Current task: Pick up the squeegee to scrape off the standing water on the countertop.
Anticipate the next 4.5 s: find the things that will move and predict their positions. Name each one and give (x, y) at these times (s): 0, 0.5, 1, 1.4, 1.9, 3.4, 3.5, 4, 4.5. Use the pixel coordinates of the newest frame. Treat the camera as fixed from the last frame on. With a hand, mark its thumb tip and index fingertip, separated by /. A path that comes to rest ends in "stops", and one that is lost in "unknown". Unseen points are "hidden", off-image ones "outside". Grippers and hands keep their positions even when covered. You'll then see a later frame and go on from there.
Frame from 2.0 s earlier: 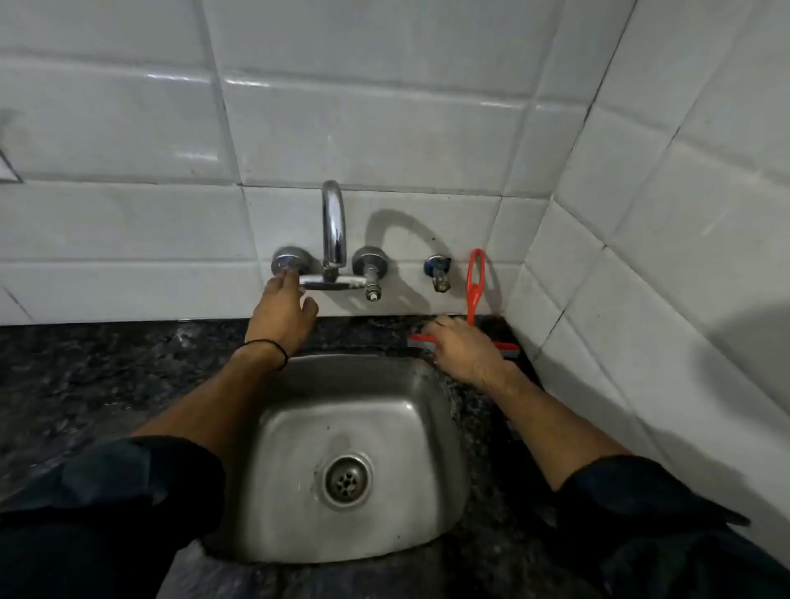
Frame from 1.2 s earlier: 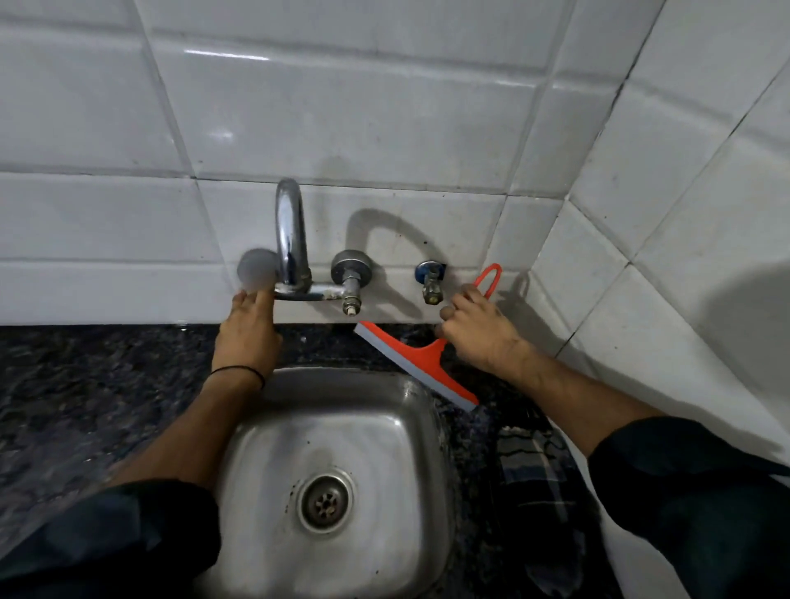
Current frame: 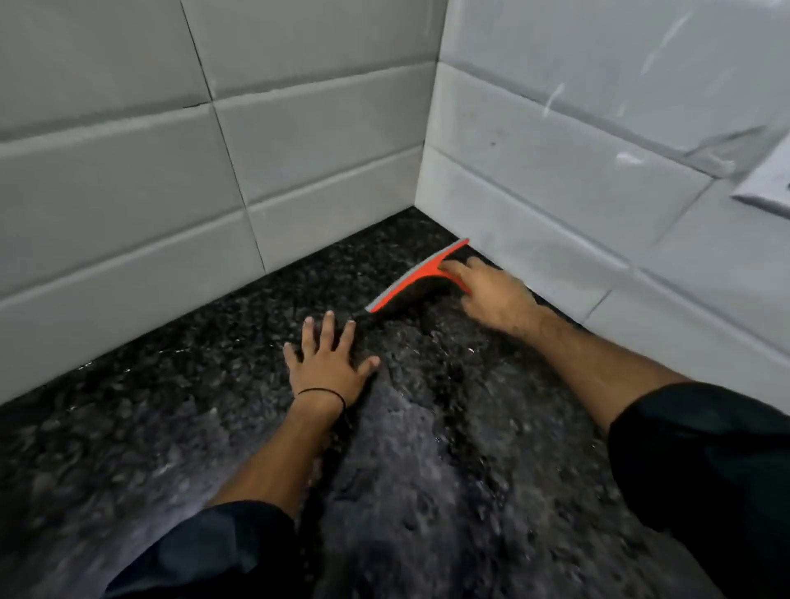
red squeegee with grey blade: (432, 268) (379, 218) (504, 312) (586, 366) (305, 264) (108, 347) (106, 349) (246, 412) (63, 455)
left hand: (378, 354)/(351, 319) (376, 353)/(348, 310) (379, 355)/(347, 312) (371, 370)/(348, 337) (303, 447)/(279, 376) (168, 498)/(113, 443) (167, 501)/(114, 443) (151, 506)/(106, 452) outside
right hand: (465, 300)/(441, 265) (412, 224)/(387, 218) (540, 332)/(509, 314) (630, 388)/(582, 366) (331, 283)/(321, 266) (133, 360)/(146, 336) (141, 355)/(149, 336) (307, 410)/(284, 405) (166, 443)/(139, 431)

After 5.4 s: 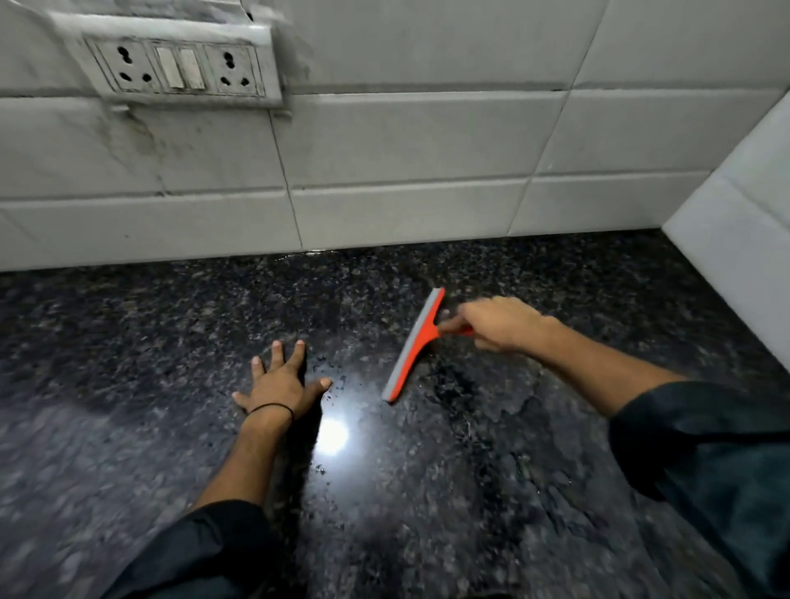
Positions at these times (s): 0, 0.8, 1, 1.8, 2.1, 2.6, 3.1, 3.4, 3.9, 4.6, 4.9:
red squeegee with grey blade: (428, 332) (455, 277) (411, 252) (593, 405) (619, 417) (440, 442) (764, 575) (729, 453) (622, 345) outside outside
left hand: (332, 378)/(301, 338) (427, 428)/(397, 371) (426, 427)/(398, 369) (429, 432)/(398, 375) (419, 449)/(404, 402) (363, 504)/(349, 455) (529, 500)/(519, 452) (576, 488)/(546, 415) (552, 466)/(544, 409) (730, 532)/(702, 450) (720, 536)/(699, 451)
right hand: (469, 339)/(453, 327) (486, 307)/(462, 289) (434, 272)/(420, 258) (635, 424)/(594, 404) (684, 448)/(630, 419) (494, 433)/(447, 429) outside/(772, 571) outside/(748, 451) (676, 361)/(641, 344) outside outside

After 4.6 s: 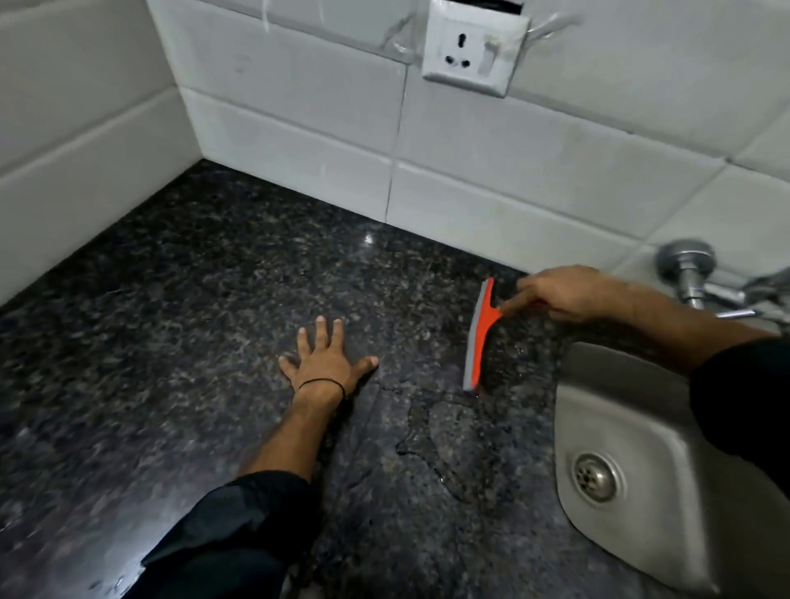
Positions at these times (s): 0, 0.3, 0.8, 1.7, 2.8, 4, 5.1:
red squeegee with grey blade: (490, 315) (377, 245) (420, 267) (510, 351) (688, 481) outside outside
left hand: (378, 356)/(336, 317) (379, 361)/(338, 317) (381, 361)/(340, 314) (362, 454)/(318, 416) (452, 508)/(419, 462) (474, 584)/(452, 525) (639, 589)/(626, 564)
right hand: (542, 310)/(497, 308) (410, 237)/(391, 236) (465, 272)/(435, 266) (534, 346)/(487, 339) (699, 455)/(649, 443) (692, 544)/(606, 544) outside

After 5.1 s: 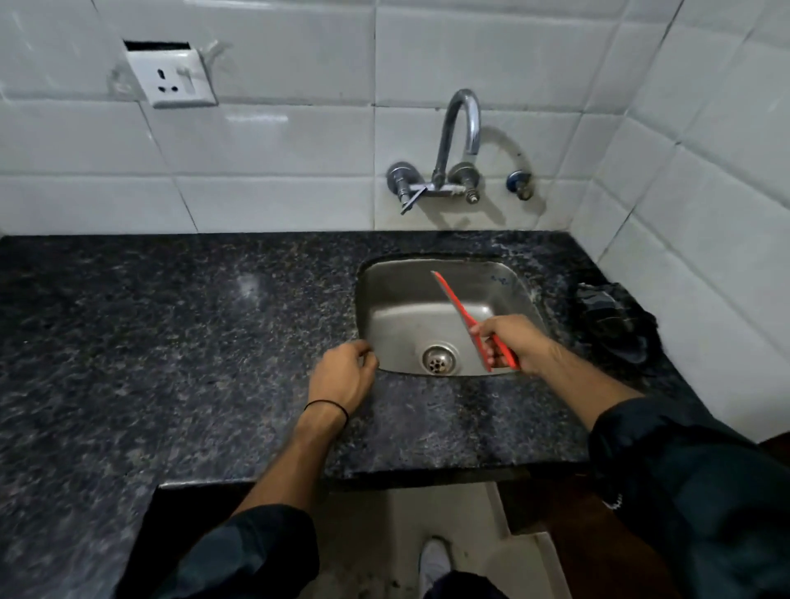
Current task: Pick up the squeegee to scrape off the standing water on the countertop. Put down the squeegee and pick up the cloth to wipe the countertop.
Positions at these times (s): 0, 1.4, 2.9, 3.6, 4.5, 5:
red squeegee with grey blade: (473, 326) (565, 216) (537, 205) hidden hidden hidden
dark checkered cloth: (610, 311) (610, 311) (399, 264) (10, 232) outside outside
left hand: (372, 355)/(375, 351) (480, 216)/(472, 179) (346, 276)/(356, 273) outside outside outside
right hand: (479, 340)/(473, 340) (563, 193)/(556, 213) (395, 252)/(383, 241) outside outside outside

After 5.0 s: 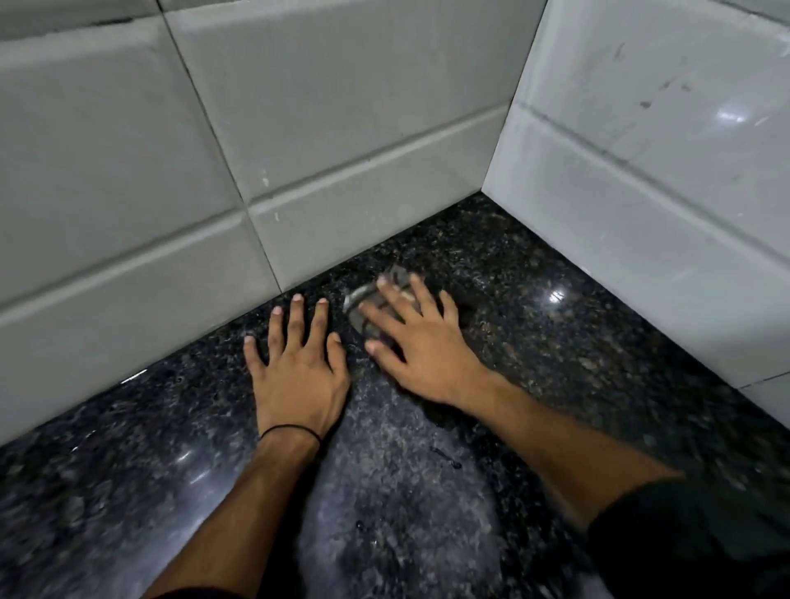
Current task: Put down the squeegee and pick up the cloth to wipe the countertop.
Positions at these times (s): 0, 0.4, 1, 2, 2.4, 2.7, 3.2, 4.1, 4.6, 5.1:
dark checkered cloth: (385, 305) (404, 312) (310, 306) (372, 455) (522, 463) (590, 375) (650, 371) outside outside outside
left hand: (334, 335)/(318, 299) (316, 341)/(305, 300) (339, 326)/(328, 294) (424, 465)/(416, 400) (590, 482)/(583, 401) (661, 389)/(631, 343) (692, 406)/(686, 360) outside outside outside
right hand: (373, 339)/(367, 302) (375, 335)/(386, 301) (461, 384)/(463, 346) (645, 449)/(635, 403) (694, 462)/(703, 420) (700, 460)/(713, 420) (698, 460)/(706, 423) outside/(668, 530) outside outside

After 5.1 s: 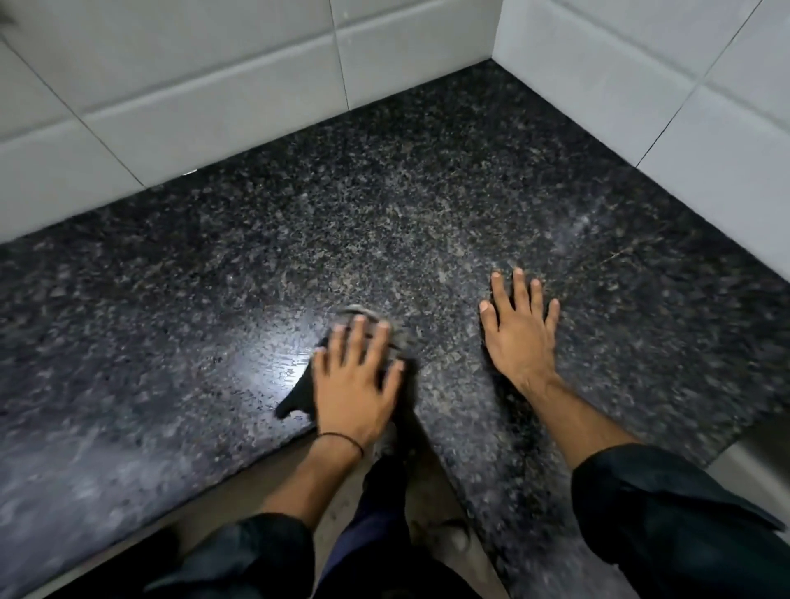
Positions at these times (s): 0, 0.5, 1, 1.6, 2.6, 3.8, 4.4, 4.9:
dark checkered cloth: (352, 356) (519, 341) (600, 280) (702, 254) outside (648, 439) outside outside
left hand: (396, 366)/(382, 327) (552, 369)/(559, 327) (631, 311)/(646, 283) (734, 281)/(753, 259) (635, 253)/(650, 232) (516, 330)/(530, 301) (436, 384)/(449, 352) (585, 576)/(587, 549)
right hand: (488, 304)/(498, 277) (611, 304)/(630, 284) (701, 312)/(735, 299) (723, 335)/(761, 324) (762, 323)/outside (598, 410)/(643, 384) outside/(639, 580) outside

